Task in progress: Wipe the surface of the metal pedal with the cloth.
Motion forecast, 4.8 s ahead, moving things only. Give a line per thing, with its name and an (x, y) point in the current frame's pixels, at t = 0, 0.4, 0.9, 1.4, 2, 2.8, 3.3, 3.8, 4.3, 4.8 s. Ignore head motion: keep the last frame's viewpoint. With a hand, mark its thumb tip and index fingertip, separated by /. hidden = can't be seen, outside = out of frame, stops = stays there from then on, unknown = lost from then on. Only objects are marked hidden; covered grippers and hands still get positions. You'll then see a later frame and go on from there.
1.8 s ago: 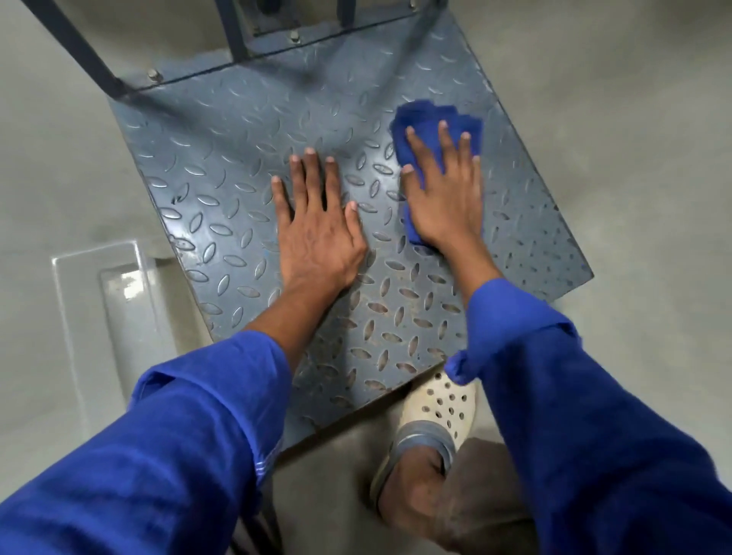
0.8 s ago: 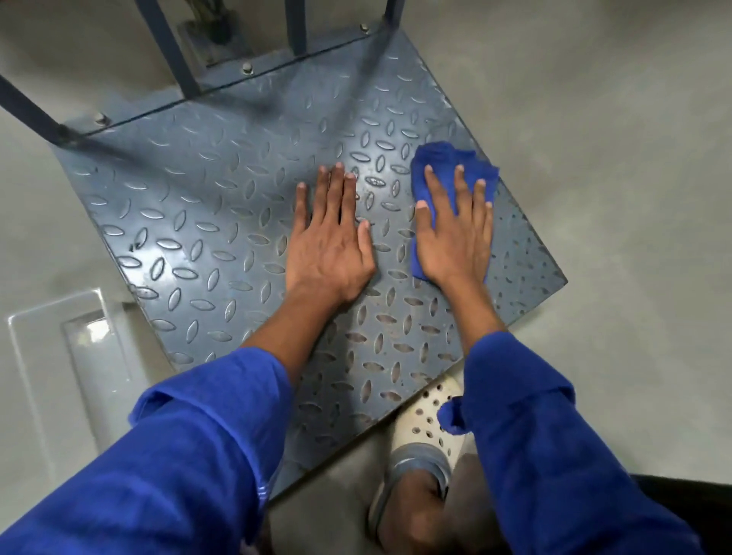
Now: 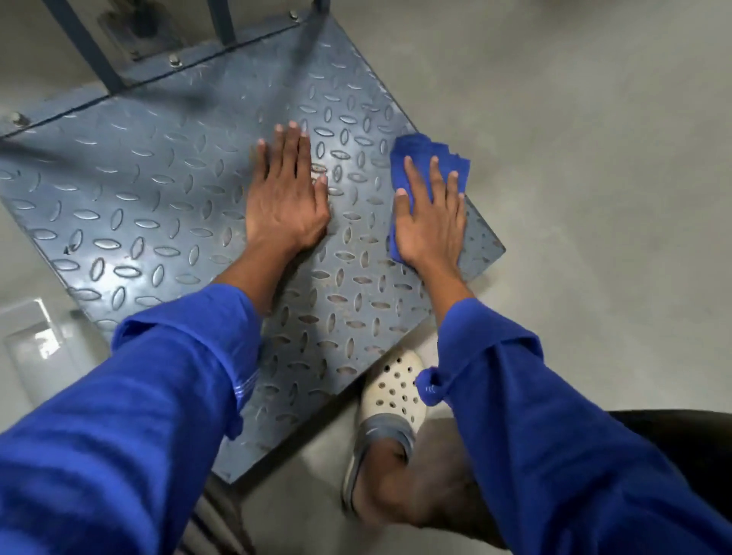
blue cloth: (427, 192) (411, 210) (474, 246) (465, 246) (405, 289) (350, 185) (354, 311) (310, 338) (306, 348) (309, 357)
left hand: (322, 170)/(298, 127) (342, 252)/(322, 203) (345, 249)/(324, 199) (294, 294)/(284, 242) (282, 311)/(262, 258) (280, 304)/(241, 252) (262, 307)/(247, 254) (221, 368)/(176, 327) stops
right hand: (402, 188)/(415, 155) (383, 202)/(399, 168) (455, 232)/(476, 205) (442, 238)/(458, 205) (374, 285)/(389, 245) (317, 184)/(324, 146) (319, 313)/(329, 267) (277, 347)/(278, 297) (265, 357)/(275, 307) (270, 366)/(270, 318)

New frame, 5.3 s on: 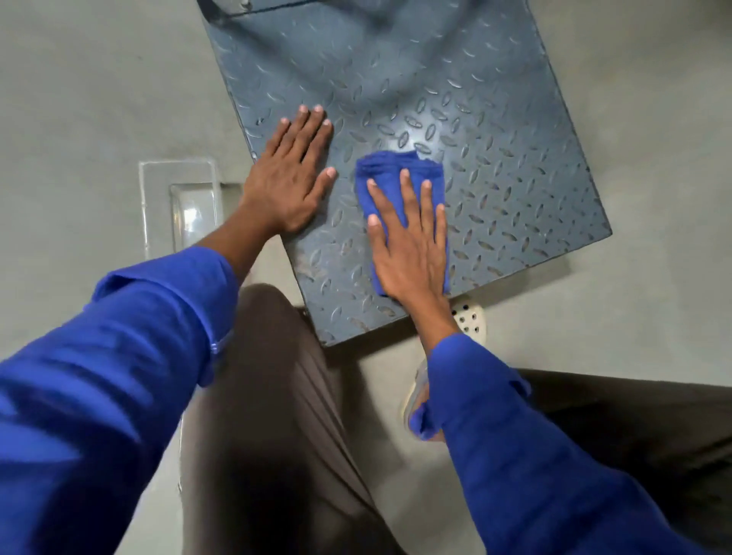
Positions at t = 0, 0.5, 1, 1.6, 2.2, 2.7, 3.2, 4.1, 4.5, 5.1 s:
blue cloth: (401, 217) (345, 250) (336, 290) (377, 296) (391, 268) (371, 272) (285, 184) (225, 76) (259, 166) (274, 160)
left hand: (333, 163)/(322, 113) (320, 142)/(336, 105) (319, 142)/(335, 104) (317, 143)/(331, 105) (320, 175)/(318, 134) (313, 174)/(314, 134) (339, 261)/(302, 230) (343, 201)/(290, 183) (349, 223)/(288, 222) (348, 228)/(288, 224)
right hand: (374, 213)/(378, 175) (319, 250)/(317, 210) (309, 298)/(310, 256) (349, 297)/(360, 257) (366, 262)/(381, 225) (340, 268)/(354, 226) (282, 202)/(251, 177) (202, 79)/(180, 76) (248, 178)/(237, 180) (283, 173)/(246, 162)

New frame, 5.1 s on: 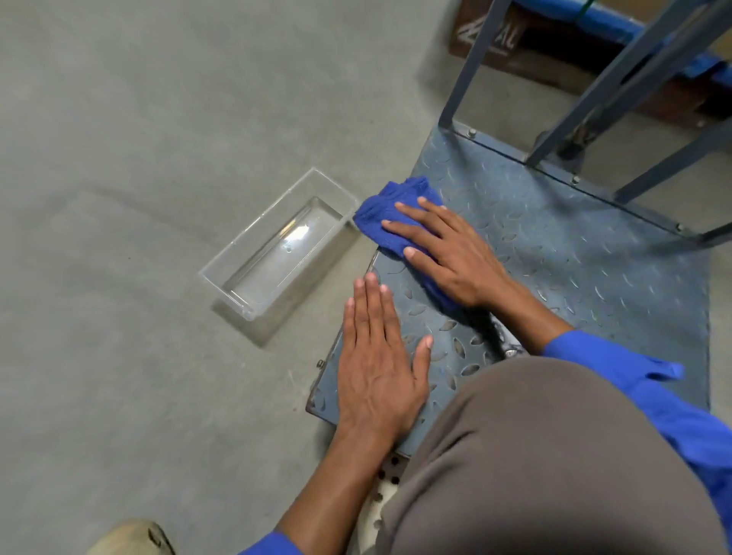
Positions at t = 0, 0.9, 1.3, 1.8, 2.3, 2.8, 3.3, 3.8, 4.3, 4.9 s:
blue cloth: (409, 231) (439, 261) (406, 250) (381, 280) (366, 294) (333, 378) (329, 411) (372, 435) (362, 433) (346, 429)
left hand: (421, 329)/(376, 283) (398, 191)/(421, 175) (404, 199)/(421, 181) (389, 207)/(423, 195) (383, 233)/(417, 216) (362, 270)/(402, 255) (355, 305)/(388, 273) (343, 343)/(373, 313) (351, 334)/(388, 308) (347, 327)/(389, 315)
right hand: (407, 245)/(388, 217) (428, 270)/(421, 236) (407, 262)/(392, 232) (383, 295)/(362, 270) (356, 309)/(335, 283) (315, 404)/(291, 374) (348, 439)/(293, 416) (383, 477)/(370, 428) (370, 434)/(324, 402) (338, 430)/(300, 422)

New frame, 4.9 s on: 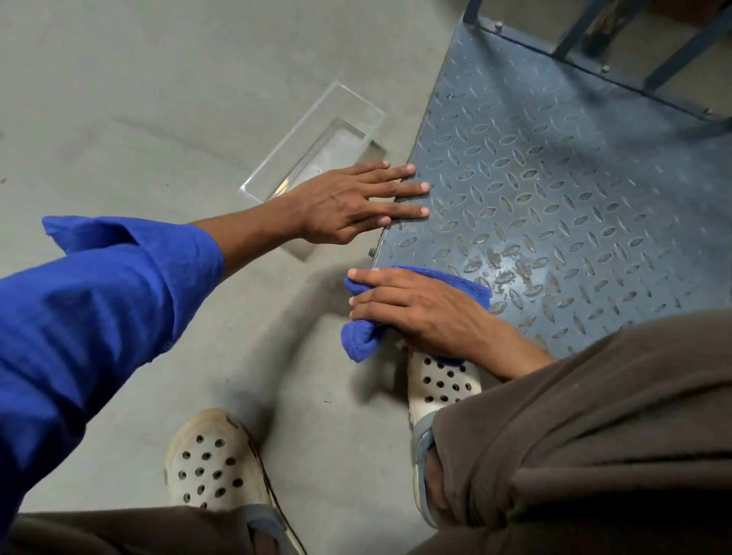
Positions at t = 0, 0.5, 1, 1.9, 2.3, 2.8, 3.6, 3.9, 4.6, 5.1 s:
blue cloth: (400, 307) (392, 308) (391, 309) (402, 303) (468, 327) (538, 341) (569, 342) (599, 350) (674, 378) (678, 384)
left hand: (395, 214)/(433, 200) (395, 214)/(433, 200) (394, 213)/(433, 200) (395, 215)/(428, 195) (408, 252)/(412, 210) (482, 291)/(473, 231) (533, 301)/(529, 239) (547, 302)/(540, 244) (580, 318)/(576, 260) (626, 339)/(623, 286)
right hand: (393, 309)/(358, 304) (377, 307)/(346, 290) (367, 298)/(344, 276) (398, 306)/(351, 284) (464, 331)/(473, 288) (532, 326)/(559, 293) (573, 335)/(602, 301) (610, 340)/(642, 313) (692, 371)/(727, 345) (717, 371)/outside

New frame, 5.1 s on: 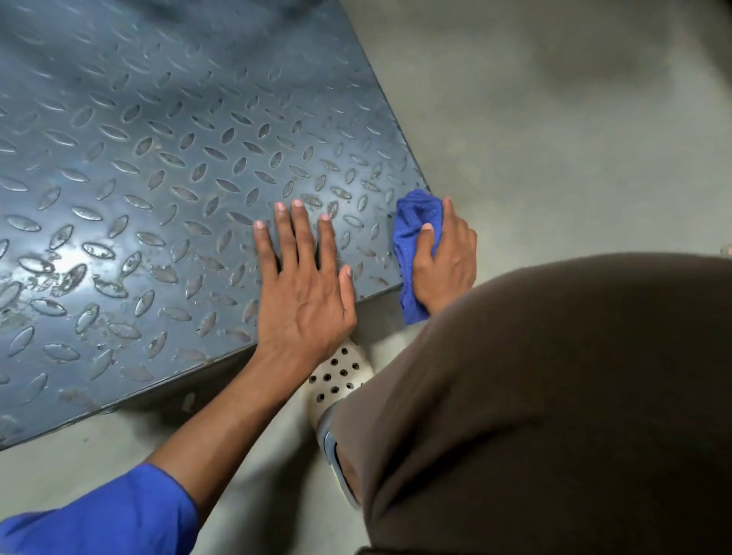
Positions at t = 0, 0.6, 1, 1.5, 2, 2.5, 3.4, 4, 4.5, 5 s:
blue cloth: (421, 249) (418, 245) (430, 257) (427, 249) (420, 245) (422, 250) (421, 240) (381, 159) (359, 105) (328, 49)
left hand: (345, 257)/(317, 205) (378, 245)/(356, 196) (380, 251)/(356, 204) (377, 253)/(358, 204) (370, 251)/(351, 209) (381, 250)/(363, 196) (357, 219)/(343, 176) (315, 148)/(297, 106) (315, 92)/(293, 51) (311, 69)/(290, 33)
right hand: (432, 223)/(450, 203) (427, 231)/(439, 201) (415, 266)/(410, 234) (430, 243)/(415, 223) (420, 234)/(413, 209) (427, 242)/(426, 208) (419, 207)/(420, 167) (370, 127)/(373, 98) (334, 86)/(335, 45) (307, 19)/outside

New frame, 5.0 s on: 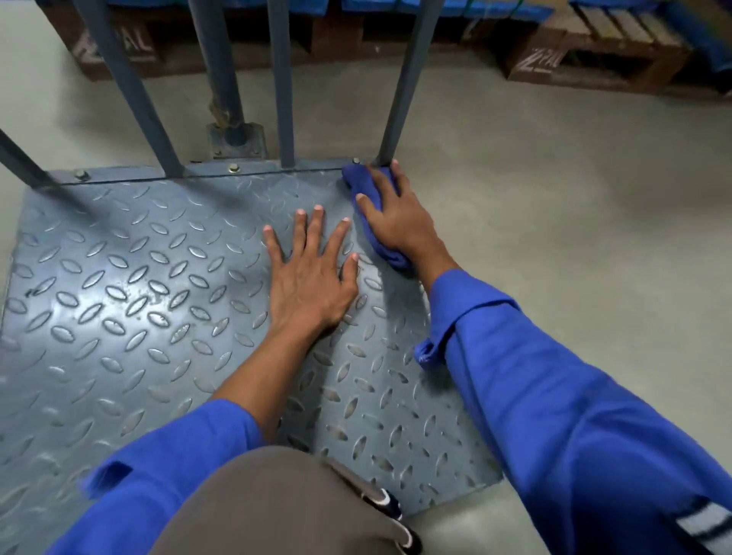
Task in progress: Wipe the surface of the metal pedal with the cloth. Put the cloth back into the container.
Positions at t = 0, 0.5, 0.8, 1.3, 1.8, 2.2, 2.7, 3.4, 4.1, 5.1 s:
blue cloth: (377, 215) (309, 269) (249, 287) (240, 286) (248, 275) (240, 288) (179, 288) (28, 345) (58, 372) outside
left hand: (353, 248)/(340, 211) (246, 256)/(252, 248) (163, 295)/(175, 279) (230, 297)/(216, 309) (220, 331)/(216, 274) (207, 372)/(218, 290) (158, 371)/(155, 292) (6, 429)/outside (23, 457)/(55, 411) outside
right hand: (359, 194)/(368, 165) (261, 251)/(279, 209) (191, 246)/(216, 198) (239, 287)/(262, 241) (254, 294)/(267, 258) (255, 295)/(267, 262) (190, 303)/(189, 268) (27, 365)/(41, 325) (72, 337)/outside outside

